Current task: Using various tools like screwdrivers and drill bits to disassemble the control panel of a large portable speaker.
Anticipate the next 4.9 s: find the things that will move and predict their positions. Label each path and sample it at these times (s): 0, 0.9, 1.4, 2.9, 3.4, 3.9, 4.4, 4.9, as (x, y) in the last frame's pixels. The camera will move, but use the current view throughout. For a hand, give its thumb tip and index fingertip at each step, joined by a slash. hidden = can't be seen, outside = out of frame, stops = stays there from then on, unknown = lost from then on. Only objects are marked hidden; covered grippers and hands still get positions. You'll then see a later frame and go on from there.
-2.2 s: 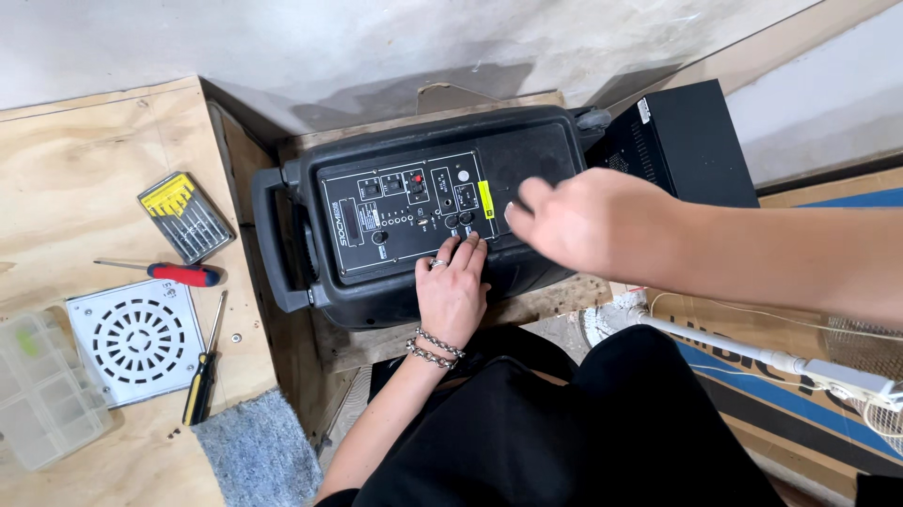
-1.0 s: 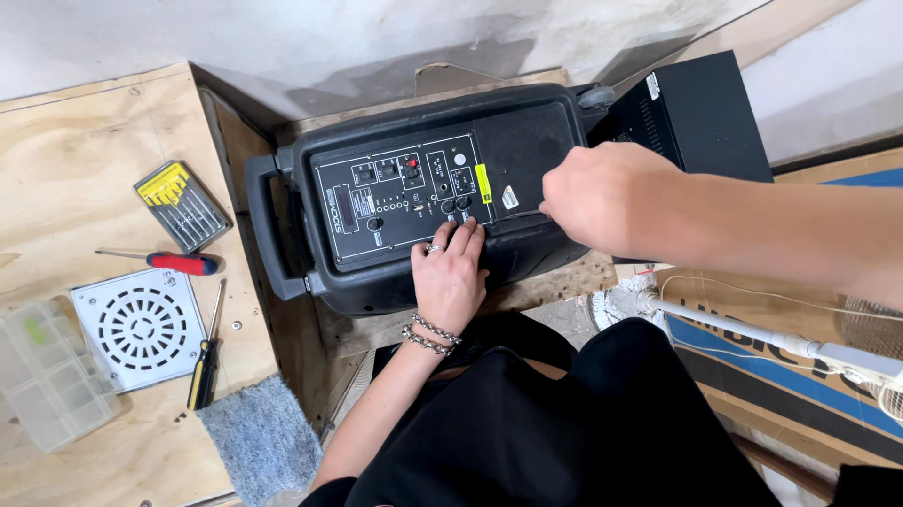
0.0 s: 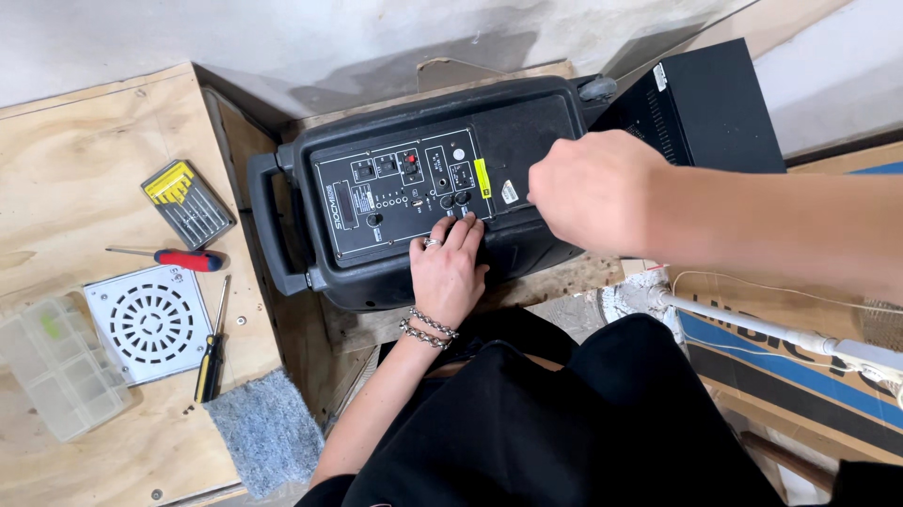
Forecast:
long screwdriver with translucent red handle: (521, 207) hidden hidden hidden (483, 226) hidden hidden hidden
right hand: (568, 203)/(586, 211) (500, 204)/(530, 197) (518, 206)/(524, 211) (512, 215)/(516, 210) (510, 229)/(510, 230) (512, 201)/(518, 201) (527, 195)/(523, 191) (512, 207)/(513, 189)

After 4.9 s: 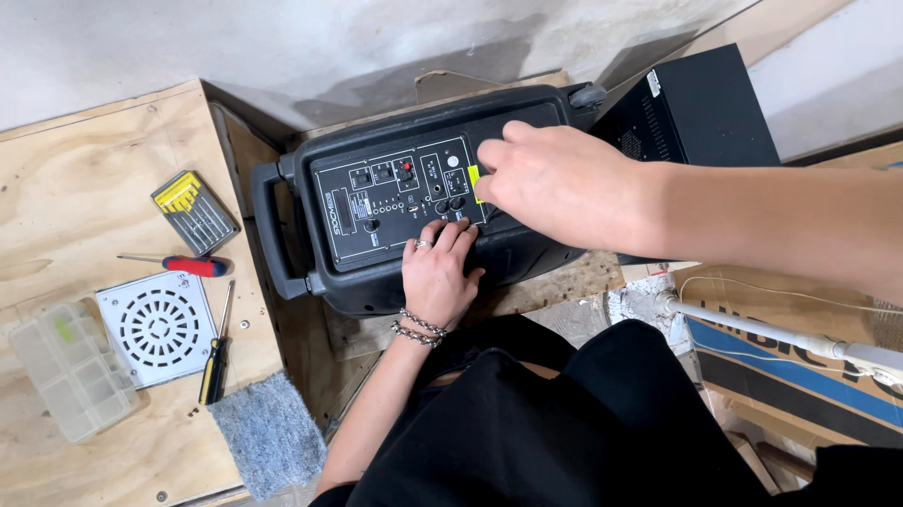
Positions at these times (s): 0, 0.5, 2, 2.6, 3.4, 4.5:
long screwdriver with translucent red handle: hidden (506, 208) (551, 154) (504, 160) stops
left hand: (479, 275)/(475, 230) (489, 261)/(473, 223) (479, 230)/(478, 210) (479, 227)/(490, 194) (487, 228)/(492, 193) (467, 226)/(470, 220)
right hand: (501, 206)/(502, 189) (519, 201)/(526, 189) (625, 123)/(604, 150) (561, 153)/(541, 165) stops

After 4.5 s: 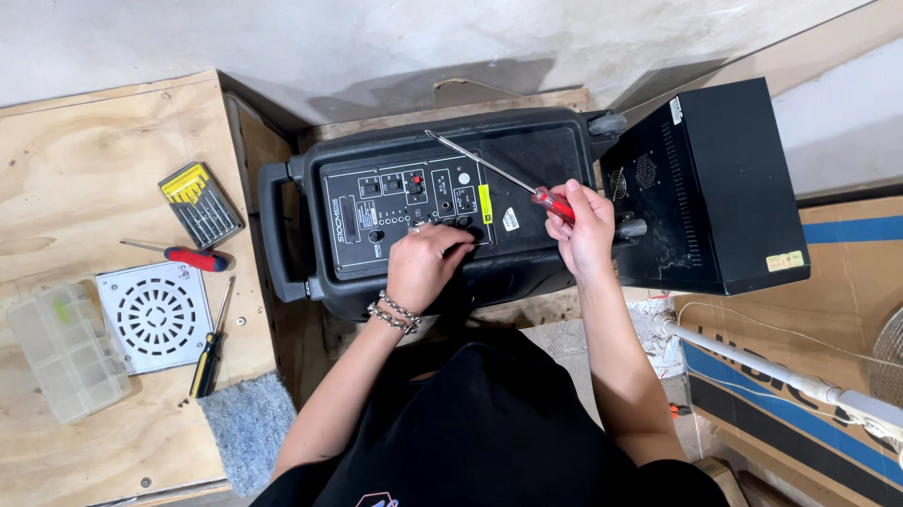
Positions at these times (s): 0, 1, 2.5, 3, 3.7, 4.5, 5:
long screwdriver with translucent red handle: (511, 180) (563, 121) (540, 117) (535, 117) (494, 124) (495, 115) (497, 117)
left hand: (468, 247)/(472, 241) (434, 303)/(428, 240) stops
right hand: (570, 181)/(550, 192) (581, 130)/(578, 112) (552, 121)/(558, 114) (548, 118)/(553, 110) (504, 117)/(536, 113) (501, 129)/(533, 112) (503, 98)/(568, 106)

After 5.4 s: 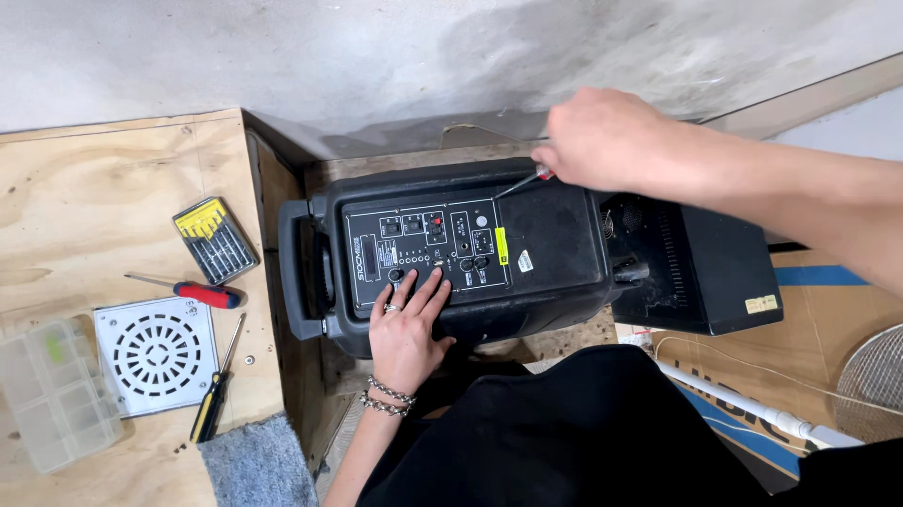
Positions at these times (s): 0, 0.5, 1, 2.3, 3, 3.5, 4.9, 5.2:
long screwdriver with translucent red handle: (533, 177) (529, 181) (508, 182) (532, 172) (508, 186) hidden hidden (514, 184)
right hand: (541, 160)/(582, 164) (547, 195)/(564, 174) (570, 164)/(532, 170) (549, 150)/(597, 171) (523, 173)/(522, 174) (541, 197)/(558, 200) (541, 161)/(545, 175) (523, 174)/(559, 170)

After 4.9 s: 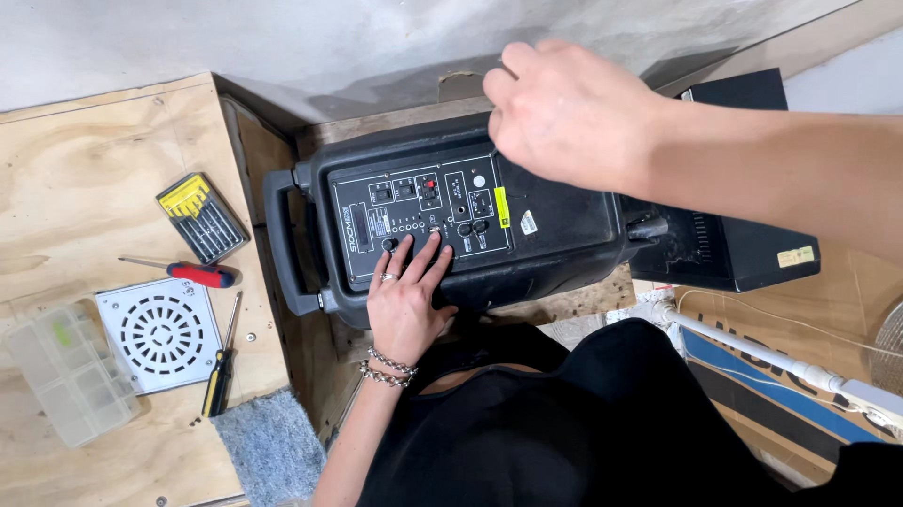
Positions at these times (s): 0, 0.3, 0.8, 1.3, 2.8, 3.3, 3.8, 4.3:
long screwdriver with translucent red handle: hidden (508, 138) (518, 119) (515, 116) (551, 149) (562, 175) (588, 206) (567, 207)
left hand: (451, 310)/(450, 247) (451, 309)/(449, 248) (450, 308)/(448, 248) (451, 306)/(449, 247) (450, 309)/(448, 248) (449, 309)/(449, 248) (452, 272)/(439, 234) (478, 176)/(489, 163)
right hand: (538, 109)/(543, 126) (517, 126)/(559, 119) (570, 96)/(537, 119) (516, 107)/(562, 86) (590, 162)/(564, 156) (627, 213)/(589, 181) (609, 240)/(617, 211) (588, 246)/(598, 230)

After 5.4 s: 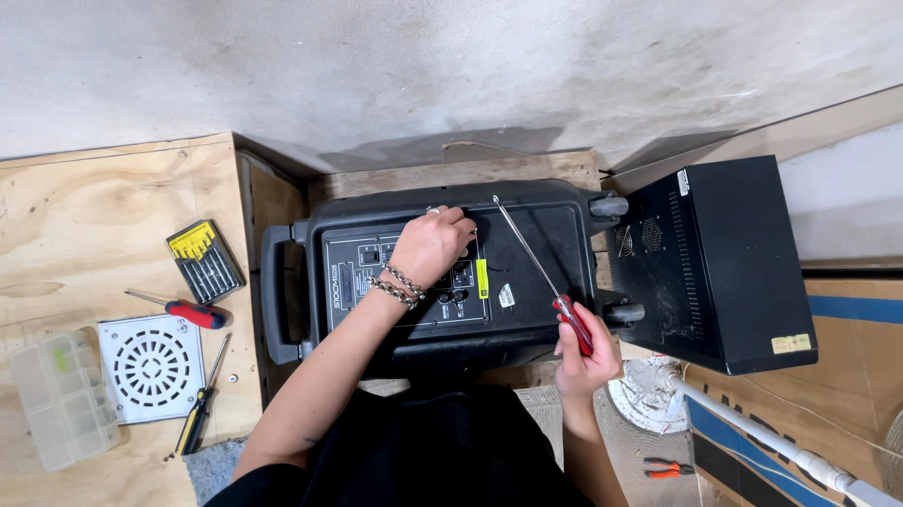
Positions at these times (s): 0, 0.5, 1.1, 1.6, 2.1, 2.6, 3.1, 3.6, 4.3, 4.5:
long screwdriver with translucent red handle: (547, 279) (547, 279) (545, 279) (567, 279) (458, 213) (448, 202) (415, 214) (404, 198) (405, 233) (399, 221)
left hand: (471, 237)/(466, 230) (464, 251)/(467, 231) (446, 280)/(448, 275) (449, 381)/(426, 319) (444, 370)/(426, 310) (440, 364)/(427, 308) (444, 370)/(429, 309) (449, 371)/(430, 311) stops
right hand: (565, 321)/(575, 308) (565, 322)/(576, 308) (565, 319)/(575, 305) (617, 286)/(605, 275) (475, 199)/(480, 190) (461, 186)/(469, 179) (424, 219)/(411, 201) (422, 190)/(453, 182) (470, 219)/(431, 219) (411, 207)/(460, 215)

